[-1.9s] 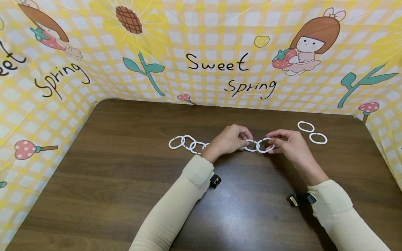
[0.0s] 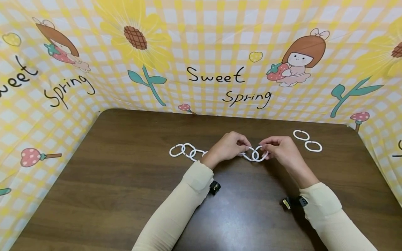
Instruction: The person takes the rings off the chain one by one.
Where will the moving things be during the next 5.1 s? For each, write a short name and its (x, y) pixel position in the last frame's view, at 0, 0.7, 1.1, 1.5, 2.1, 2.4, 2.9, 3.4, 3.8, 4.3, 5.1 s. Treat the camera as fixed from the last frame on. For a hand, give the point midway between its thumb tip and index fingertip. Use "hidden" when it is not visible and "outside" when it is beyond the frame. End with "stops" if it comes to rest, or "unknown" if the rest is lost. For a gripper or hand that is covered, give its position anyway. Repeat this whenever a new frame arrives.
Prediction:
white plastic ring: (260, 153) (259, 154) (259, 153) (262, 152) (276, 147) (284, 145) (292, 143) (296, 143) stops
right hand: (253, 146) (252, 145) (253, 145) (257, 145) (272, 141) (281, 141) (290, 139) (292, 140) stops

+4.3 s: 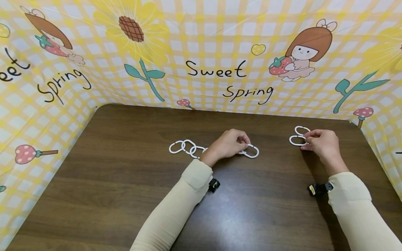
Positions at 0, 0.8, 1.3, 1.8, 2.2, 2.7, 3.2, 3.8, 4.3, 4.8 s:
left hand: (240, 145) (240, 145) (240, 145) (239, 144) (238, 144) (237, 144) (236, 143) (236, 144) (236, 144) (232, 146)
right hand: (295, 137) (295, 137) (292, 136) (278, 137) (268, 140) (256, 143) (249, 145) stops

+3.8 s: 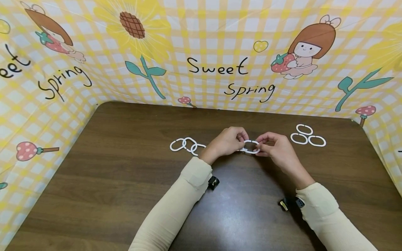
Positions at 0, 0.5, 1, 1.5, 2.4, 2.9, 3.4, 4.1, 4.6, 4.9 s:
left hand: (237, 142) (237, 142) (233, 144) (228, 148) (227, 149) (227, 147) (228, 146) stops

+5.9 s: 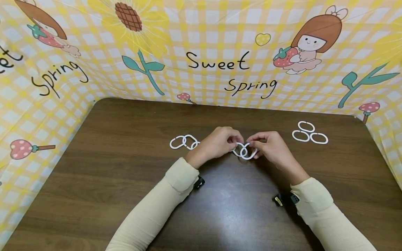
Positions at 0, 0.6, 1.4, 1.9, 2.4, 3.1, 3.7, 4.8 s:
white plastic ring: (249, 151) (249, 151) (253, 150) (259, 148) (270, 147) (290, 145) (303, 144) (311, 146)
right hand: (241, 143) (241, 143) (245, 142) (254, 141) (266, 141) (287, 141) (299, 141) (308, 144)

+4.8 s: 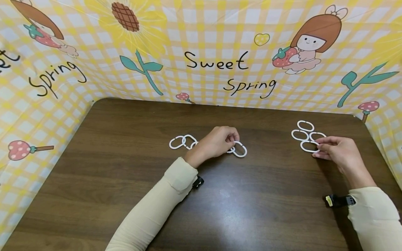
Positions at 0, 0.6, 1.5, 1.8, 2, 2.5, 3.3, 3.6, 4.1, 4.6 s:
right hand: (307, 144) (307, 144) (303, 140) (290, 137) (281, 137) (265, 139) (244, 141) (239, 142) (237, 142) (236, 141)

